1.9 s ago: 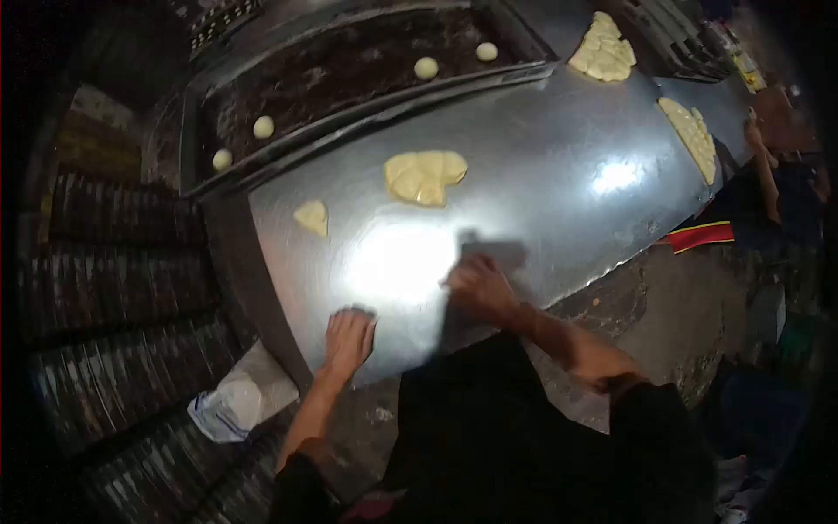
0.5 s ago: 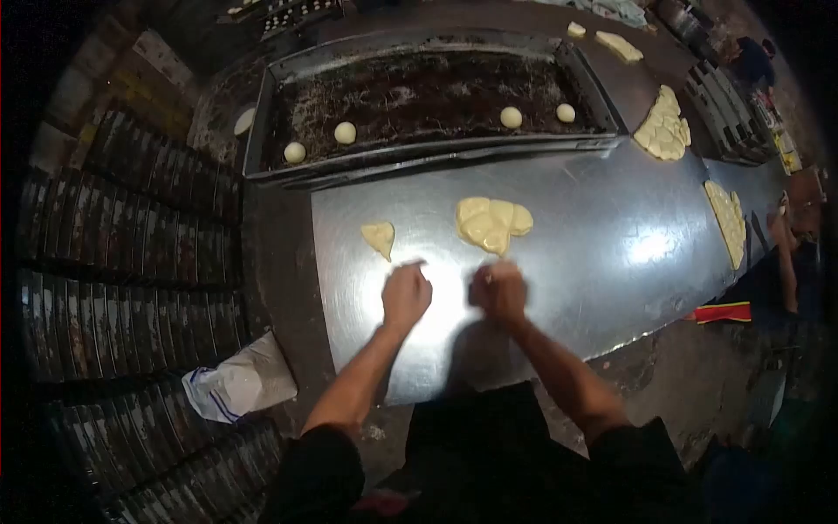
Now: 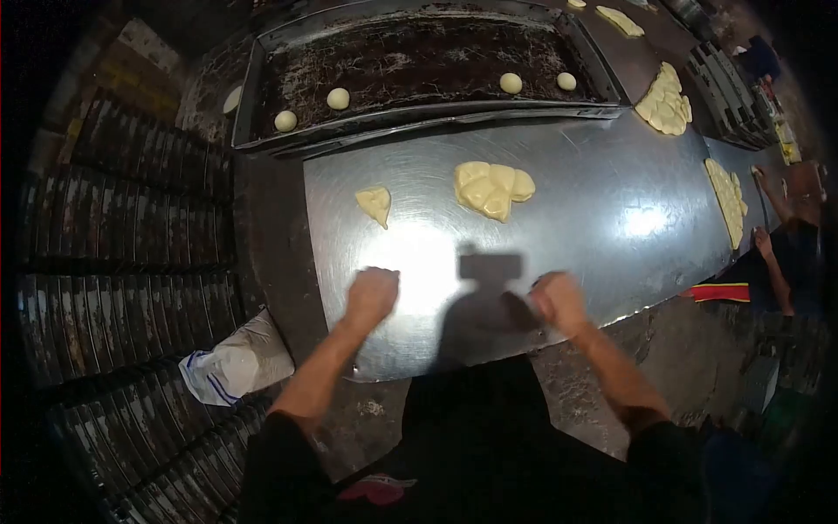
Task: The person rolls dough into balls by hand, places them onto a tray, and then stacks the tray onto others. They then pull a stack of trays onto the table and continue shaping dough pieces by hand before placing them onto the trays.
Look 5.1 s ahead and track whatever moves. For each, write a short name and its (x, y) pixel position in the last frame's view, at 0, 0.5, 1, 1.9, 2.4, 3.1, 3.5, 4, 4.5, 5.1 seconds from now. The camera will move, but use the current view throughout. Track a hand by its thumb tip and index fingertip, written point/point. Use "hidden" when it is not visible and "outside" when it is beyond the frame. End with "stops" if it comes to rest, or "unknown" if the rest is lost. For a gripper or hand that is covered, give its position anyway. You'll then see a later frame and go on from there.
dough ball: hidden (401, 194) (400, 85) stops
dough ball: hidden (531, 208) (504, 85) (533, 83) stops
dough ball: (375, 204) (375, 204) (375, 204) (408, 252) hidden hidden hidden hidden hidden (372, 280)
dough ball: hidden hidden hidden (501, 205) hidden hidden hidden hidden hidden (510, 290)
left hand: (392, 283)/(392, 279) (404, 196)/(387, 156) (403, 79)/(396, 64) (399, 233)/(403, 235) (397, 307)/(393, 297) (425, 244)/(418, 234) (424, 251)/(425, 241) (383, 295)/(385, 290) (347, 250)/(343, 239) (379, 285)/(361, 256)
right hand: (534, 288)/(536, 284) (524, 214)/(534, 191) (507, 89)/(495, 76) (490, 201)/(508, 205) (516, 307)/(511, 297) (467, 241)/(474, 239) (464, 238)/(469, 234) (501, 293)/(508, 294) (521, 242)/(519, 236) (509, 286)/(505, 277)

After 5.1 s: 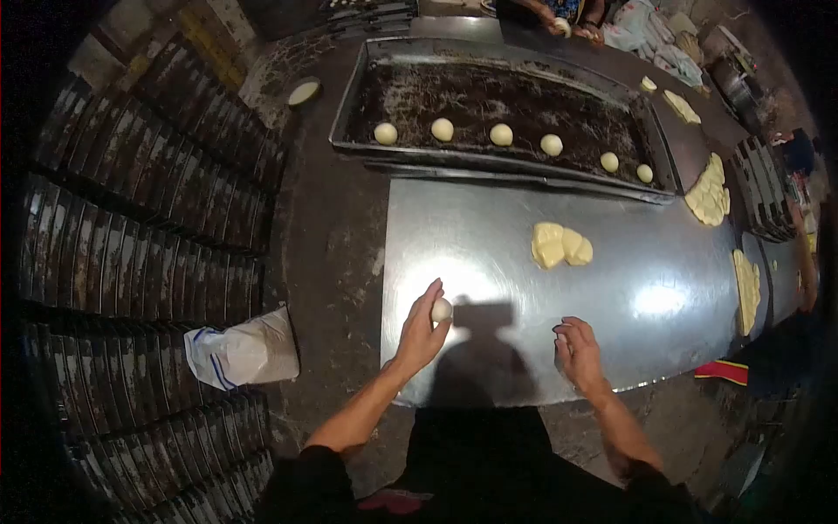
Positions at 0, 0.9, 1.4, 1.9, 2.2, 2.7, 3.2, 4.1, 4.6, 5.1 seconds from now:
dough ball: (441, 310) (397, 100) stops
dough ball: (559, 343) (447, 94) stops
dough ball: hidden hidden (500, 308) (458, 360) hidden hidden hidden hidden (477, 314) (490, 222)
dough ball: hidden hidden hidden (555, 357) hidden hidden hidden hidden (534, 323) (547, 115)
left hand: (450, 316)/(440, 285) (482, 107)/(479, 105) (508, 300)/(504, 283) (468, 338)/(465, 324) (491, 304)/(487, 297) (513, 328)/(511, 324) (470, 329)/(472, 324) (466, 271)/(464, 259) (486, 320)/(485, 288) (502, 224)/(497, 211)
right hand: (561, 340)/(560, 331) (531, 263)/(528, 250) (542, 268)/(547, 246) (550, 354)/(549, 339) (542, 298)/(548, 296) (539, 308)/(543, 303) (557, 325)/(560, 315) (542, 277)/(548, 275) (531, 324)/(533, 303) (551, 122)/(551, 121)

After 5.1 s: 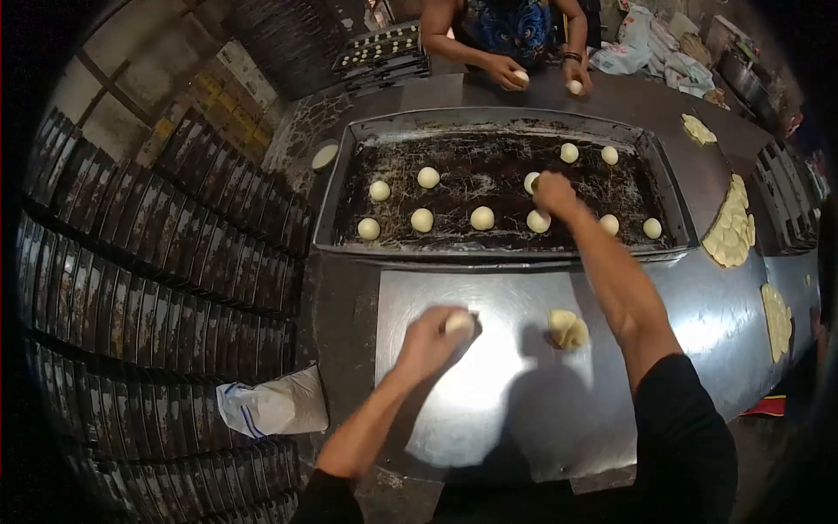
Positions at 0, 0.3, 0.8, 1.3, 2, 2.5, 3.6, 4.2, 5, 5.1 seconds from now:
dough ball: (458, 324) (480, 185) stops
small scored dough slab: (567, 329) (567, 329) (533, 382) hidden hidden hidden hidden hidden hidden hidden
dough ball: hidden hidden (521, 385) (435, 457) hidden hidden hidden (605, 197) (650, 179) (650, 179)
dough ball: hidden hidden (546, 378) (562, 438) hidden hidden (594, 395) (697, 185) stops
large scored dough slab: (729, 237) (729, 237) (729, 237) (729, 237) (729, 237) (729, 237) (729, 237) (729, 237) (724, 251) (723, 253)
left hand: (466, 328)/(465, 312) (489, 182)/(484, 167) (515, 377)/(512, 367) (442, 442)/(438, 436) (464, 450)/(458, 445) (441, 398)/(441, 394) (434, 362)/(437, 357) (574, 199)/(562, 162) (728, 235)/(723, 218) (729, 238)/(724, 223)
right hand: (539, 191)/(541, 189) (551, 307)/(553, 295) (546, 378)/(555, 376) (547, 447)/(555, 438) (529, 427)/(530, 424) (552, 403)/(558, 400) (585, 392)/(591, 392) (711, 188)/(717, 174) (734, 258)/(737, 251) (732, 254)/(736, 255)

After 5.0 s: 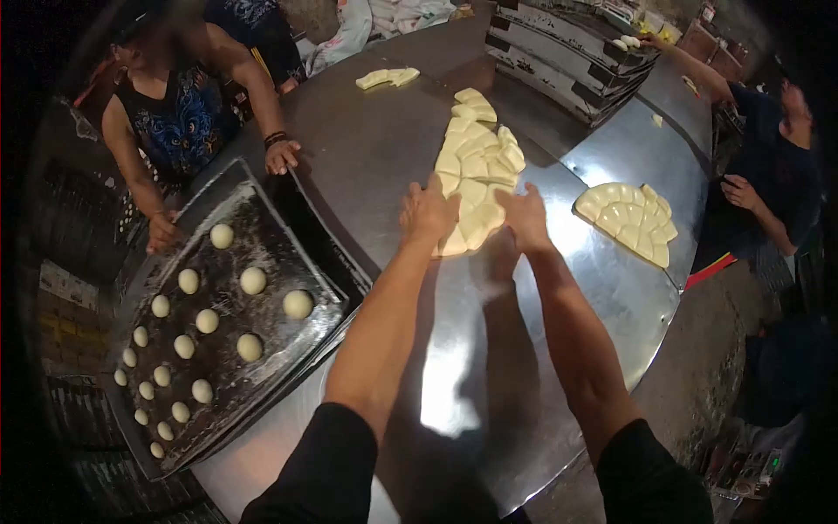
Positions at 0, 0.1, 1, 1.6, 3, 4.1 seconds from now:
large scored dough slab: (471, 216) (472, 220) (300, 502) (280, 506) stops
left hand: (452, 201)/(434, 182) (460, 202)/(445, 184) (320, 510)/(302, 493) outside outside outside
right hand: (499, 206)/(501, 192) (490, 208)/(502, 198) (364, 498)/(362, 485) outside outside outside

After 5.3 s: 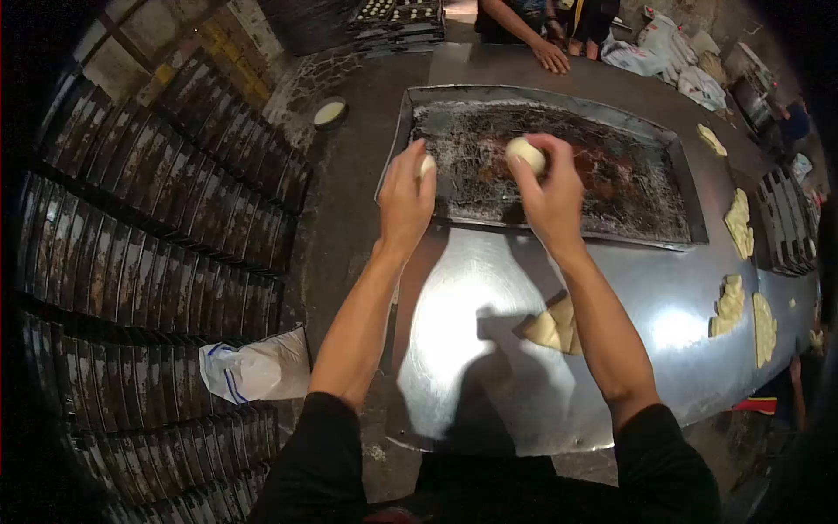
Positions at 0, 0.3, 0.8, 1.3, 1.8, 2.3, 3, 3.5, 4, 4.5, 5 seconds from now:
dough ball: (426, 165) (436, 189) stops
dough ball: (524, 156) (492, 188) stops
dough ball: hidden hidden (398, 306) hidden hidden hidden hidden (473, 374) (563, 184) (552, 194) (552, 194)
dough ball: hidden hidden (661, 373) hidden hidden hidden hidden hidden (624, 185) (610, 203) (610, 203)
dough ball: hidden hidden hidden hidden hidden hidden hidden hidden hidden (555, 338) (475, 403)
dough ball: hidden hidden hidden hidden hidden hidden hidden hidden hidden (602, 321) (579, 401)
left hand: (428, 169)/(414, 140) (477, 239)/(471, 227) (399, 307)/(397, 310) (444, 408)/(442, 401) (461, 369)/(462, 364) (503, 359)/(505, 352) (471, 347)/(473, 338) (478, 386)/(484, 365) (567, 188)/(565, 167) (557, 345)/(546, 338) (486, 407)/(482, 394)
right hand: (515, 160)/(529, 141) (553, 222)/(553, 210) (663, 367)/(666, 371) (535, 414)/(540, 404) (547, 381)/(554, 375) (549, 351)/(554, 353) (584, 362)/(588, 361) (572, 396)/(571, 390) (624, 189)/(629, 179) (602, 319)/(609, 318) (574, 399)/(582, 385)

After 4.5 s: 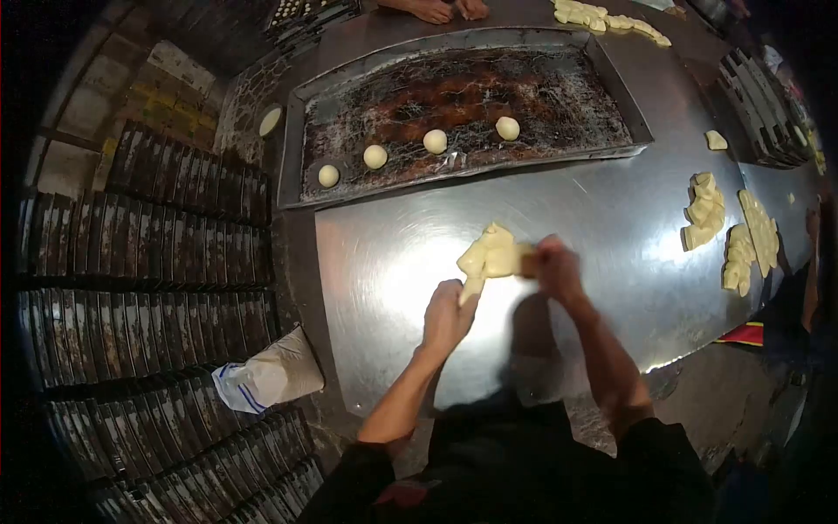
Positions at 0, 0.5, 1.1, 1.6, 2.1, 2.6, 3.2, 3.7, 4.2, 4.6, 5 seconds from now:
dough ball: (469, 290) (406, 363) hidden hidden hidden hidden (421, 352) (568, 88) (561, 118) stops
dough ball: (528, 259) (519, 342) hidden hidden hidden hidden hidden (646, 81) (608, 120) stops
dough piece: hidden hidden hidden hidden hidden hidden hidden hidden (484, 253) (368, 338) hidden
dough piece: hidden hidden hidden hidden hidden hidden hidden hidden (506, 262) (575, 331) (538, 316)
left hand: (470, 297)/(457, 292) (413, 372)/(405, 360) (417, 341)/(415, 335) (443, 312)/(439, 304) (418, 364)/(420, 359) (381, 330)/(379, 321) (423, 363)/(423, 343) (581, 93)/(577, 71) (487, 258)/(478, 252) (362, 331)/(362, 329) (389, 362)/(387, 358)
right hand: (529, 256)/(539, 254) (510, 351)/(512, 335) (510, 334)/(517, 330) (467, 309)/(473, 298) (513, 349)/(522, 345) (548, 328)/(552, 320) (524, 349)/(521, 338) (656, 78)/(666, 69) (504, 263)/(516, 258) (581, 324)/(588, 326) (480, 363)/(477, 357)

